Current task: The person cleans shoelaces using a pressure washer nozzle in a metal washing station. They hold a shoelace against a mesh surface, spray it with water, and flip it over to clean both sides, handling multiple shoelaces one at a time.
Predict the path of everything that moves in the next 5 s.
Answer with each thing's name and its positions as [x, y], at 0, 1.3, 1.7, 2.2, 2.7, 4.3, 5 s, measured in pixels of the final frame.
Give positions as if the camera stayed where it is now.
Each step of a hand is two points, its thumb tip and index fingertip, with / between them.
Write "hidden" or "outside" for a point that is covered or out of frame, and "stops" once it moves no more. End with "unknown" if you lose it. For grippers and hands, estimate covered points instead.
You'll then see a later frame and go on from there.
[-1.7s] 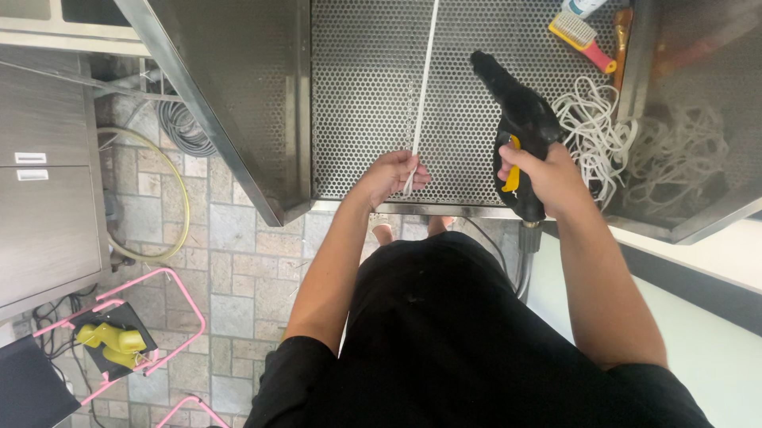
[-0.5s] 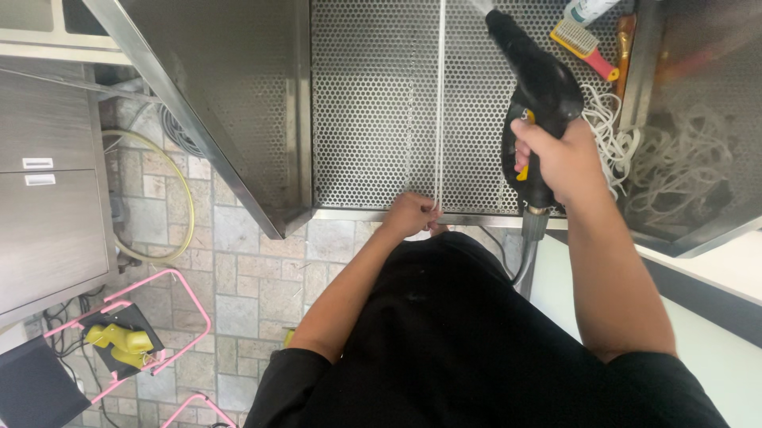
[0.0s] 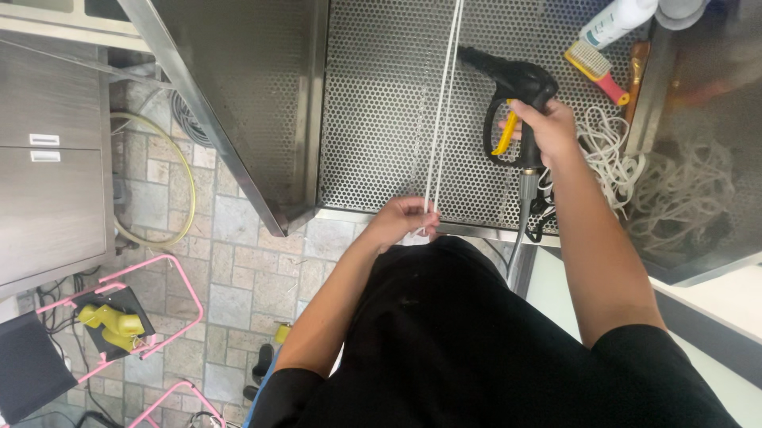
black pressure washer gun with yellow trigger: [522, 86] [566, 61] [566, 61] [546, 65] [462, 84] [516, 101] [499, 105]
white shoelace: [443, 113] [486, 144] [637, 225] outside [609, 157] hidden hidden
beige flat shoelace: hidden hidden hidden hidden hidden outside [413, 61]
left hand: [434, 217]/[438, 215] [516, 201]/[512, 195] [630, 255]/[632, 240] [539, 154]/[573, 136] [479, 148]/[504, 129] unknown
right hand: [517, 103]/[523, 97] [577, 245]/[612, 202] [613, 221]/[609, 216] outside [586, 170]/[615, 143] [542, 156]/[553, 135] [446, 42]/[441, 36]

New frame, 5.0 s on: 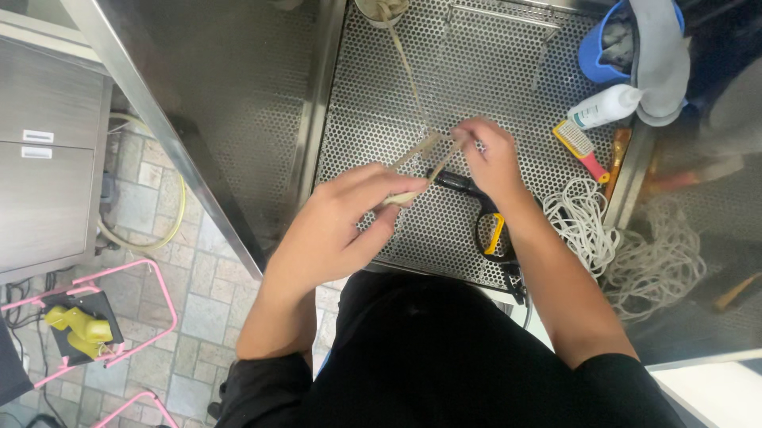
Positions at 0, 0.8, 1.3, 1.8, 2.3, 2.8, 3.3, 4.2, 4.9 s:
beige flat shoelace: [426, 143] [483, 170] [439, 198] [455, 172] [456, 155] [453, 146] [458, 114] [427, 210] [441, 229]
left hand: [396, 213]/[425, 185] [421, 130]/[419, 118] [414, 221]/[408, 210] [408, 230]/[405, 227] [407, 222]/[403, 218] [390, 223]/[392, 217] [370, 252]/[377, 245] [390, 301]/[392, 300] [420, 324]/[420, 323]
right hand: [462, 134]/[457, 128] [520, 185]/[518, 165] [448, 120]/[458, 105] [511, 11]/[513, 6] [520, 62]/[543, 46] [496, 57]/[495, 55] [477, 187]/[478, 184] [406, 301]/[407, 298] [429, 301]/[420, 291]

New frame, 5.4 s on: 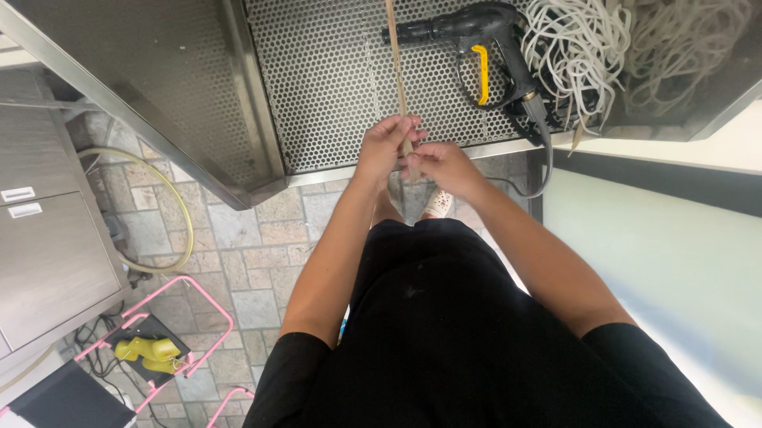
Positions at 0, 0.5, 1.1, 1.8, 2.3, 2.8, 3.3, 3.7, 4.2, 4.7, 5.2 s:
black pressure washer gun with yellow trigger: [488, 29] [506, 29] [631, 170] [555, 176] [548, 143] [538, 129] [526, 127] [519, 123] [513, 120] [520, 105] [550, 139]
beige flat shoelace: [399, 77] [389, 70] [412, 77] [427, 76] [429, 74] [427, 66] [426, 66] [425, 66] [424, 66] [424, 67] [406, 76]
left hand: [405, 118]/[418, 119] [390, 120]/[404, 124] [418, 132]/[430, 136] [437, 128]/[446, 131] [441, 135]/[441, 132] [437, 134]/[439, 134] [435, 134]/[435, 129] [434, 135]/[434, 127] [434, 135]/[434, 128] [433, 137]/[435, 135] [411, 132]/[423, 136]
right hand: [416, 151]/[412, 154] [519, 69]/[538, 38] [642, 233]/[588, 207] [558, 210]/[535, 216] [542, 179]/[525, 186] [531, 163]/[518, 173] [517, 160]/[510, 171] [508, 153]/[506, 166] [501, 151]/[502, 162] [510, 140]/[506, 150] [542, 174]/[522, 177]

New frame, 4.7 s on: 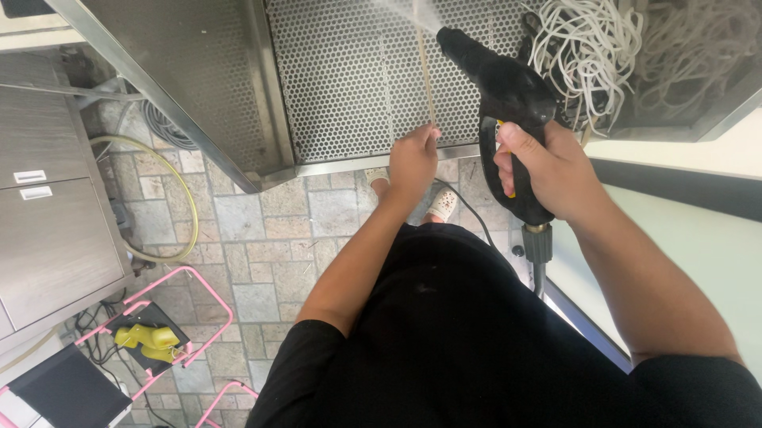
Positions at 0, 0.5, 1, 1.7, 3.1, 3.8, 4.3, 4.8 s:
black pressure washer gun with yellow trigger: [517, 97] [546, 131] [535, 163] [591, 237] [482, 60] [478, 49] [472, 47] [466, 57]
beige flat shoelace: [425, 65] [407, 75] [404, 77] [403, 124] [402, 79] [412, 74] [422, 62] [438, 53]
left hand: [433, 134]/[435, 133] [411, 130]/[423, 134] [404, 129]/[414, 135] [397, 138]/[409, 143] [404, 142]/[407, 154] [420, 149]/[414, 151] [433, 131]/[430, 134] [427, 130]/[431, 109]
right hand: [507, 130]/[503, 142] [538, 164]/[519, 169] [525, 198]/[512, 199] [589, 273]/[561, 266] [467, 85]/[468, 110] [456, 80]/[469, 106] [444, 97]/[456, 80] [447, 101]/[455, 87]

